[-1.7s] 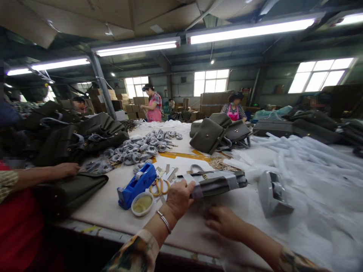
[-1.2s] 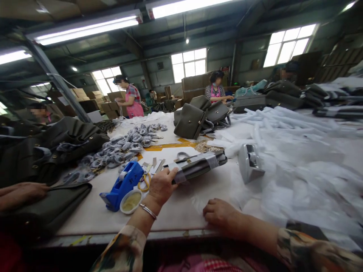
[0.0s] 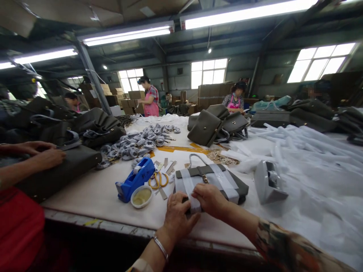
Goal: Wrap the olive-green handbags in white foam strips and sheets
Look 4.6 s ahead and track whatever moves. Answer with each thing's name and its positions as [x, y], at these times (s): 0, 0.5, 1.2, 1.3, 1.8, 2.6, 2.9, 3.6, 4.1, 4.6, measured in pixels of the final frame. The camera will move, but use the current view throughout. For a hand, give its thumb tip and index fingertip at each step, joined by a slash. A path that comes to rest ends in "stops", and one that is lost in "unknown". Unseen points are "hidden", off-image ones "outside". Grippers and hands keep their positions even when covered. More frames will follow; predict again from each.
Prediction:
long white foam strip: [192, 199] [190, 193] [194, 202] [194, 203] [191, 195] [189, 192] [188, 191] [189, 192] stops
left hand: [195, 211]/[194, 207] [189, 205]/[192, 211] [192, 209]/[196, 205] [194, 212]/[195, 204] [191, 216]/[193, 211] [190, 201]/[190, 210] stops
right hand: [194, 193]/[197, 199] [197, 206]/[200, 206] [209, 225]/[206, 230] [211, 228]/[210, 234] [196, 203]/[200, 208] [197, 201]/[188, 198] [196, 203]/[187, 192] [196, 201]/[188, 190] [195, 200]/[191, 200] [196, 201]/[191, 202]

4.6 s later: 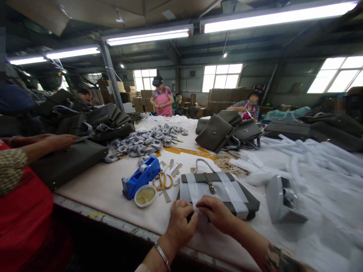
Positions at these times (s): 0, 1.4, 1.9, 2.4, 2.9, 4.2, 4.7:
long white foam strip: [196, 201] [198, 208] [197, 207] [195, 203] [195, 202] [199, 210] [200, 209]
left hand: [195, 212]/[196, 219] [189, 222]/[200, 213] [190, 225]/[200, 215] [196, 214]/[199, 217] [197, 216]/[199, 217] [193, 218]/[199, 209] [194, 218]/[199, 208]
right hand: [201, 209]/[196, 210] [208, 229]/[203, 234] [203, 220]/[200, 224] [199, 205]/[195, 207] [198, 214]/[200, 216] [202, 240]/[211, 252] [202, 246]/[213, 254]

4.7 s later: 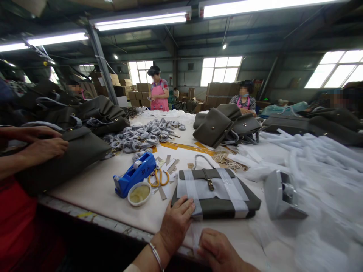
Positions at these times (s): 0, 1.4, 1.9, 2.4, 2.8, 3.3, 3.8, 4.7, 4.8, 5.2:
long white foam strip: [196, 207] [192, 191] [190, 186] [190, 187] [190, 186] stops
left hand: [190, 216]/[196, 206] [196, 206]/[197, 205] [195, 209]/[197, 205] unknown
right hand: [198, 248]/[210, 256] [192, 192]/[193, 196] [193, 192]/[192, 191] [196, 187]/[194, 186] [193, 190]/[190, 190] [194, 179]/[192, 180] [197, 182]/[188, 170] [198, 181]/[198, 182] [205, 180]/[205, 180] [202, 187]/[200, 187]

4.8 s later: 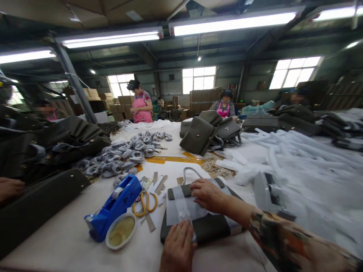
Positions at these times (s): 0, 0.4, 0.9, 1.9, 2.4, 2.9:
piece of clear tape: hidden hidden hidden hidden [280, 200] [276, 228]
right hand: [195, 200]/[195, 200] [192, 209]/[191, 210] [186, 219]/[182, 217] [247, 181]/[245, 182] [284, 204]/[284, 210] [280, 240]/[277, 241]

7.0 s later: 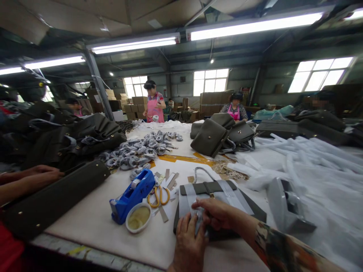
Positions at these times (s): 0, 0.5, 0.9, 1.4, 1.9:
olive-green handbag with brass clasp: [218, 209] [218, 209] [218, 209] [218, 210] [220, 216]
long white foam strip: [195, 208] [194, 206] [194, 206] [197, 210] [192, 191]
left hand: [203, 234]/[205, 222] [203, 233]/[204, 224] [204, 233]/[204, 225] [197, 232]/[198, 223] [212, 215]/[212, 204]
right hand: [197, 199]/[192, 208] [202, 214]/[195, 205] [195, 213]/[191, 196] [244, 202]/[244, 193] [230, 221]/[226, 200]

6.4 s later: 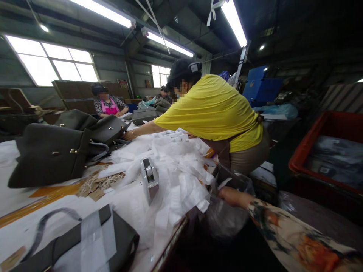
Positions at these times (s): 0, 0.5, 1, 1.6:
olive-green handbag with brass clasp: [77, 249] [77, 249] [77, 249] outside
folded white foam sheet: [223, 184] [228, 175] [139, 206] [59, 267]
right hand: [217, 184]/[219, 187] [233, 167]/[232, 171] [148, 201]/[155, 200] [77, 262]/[89, 245]

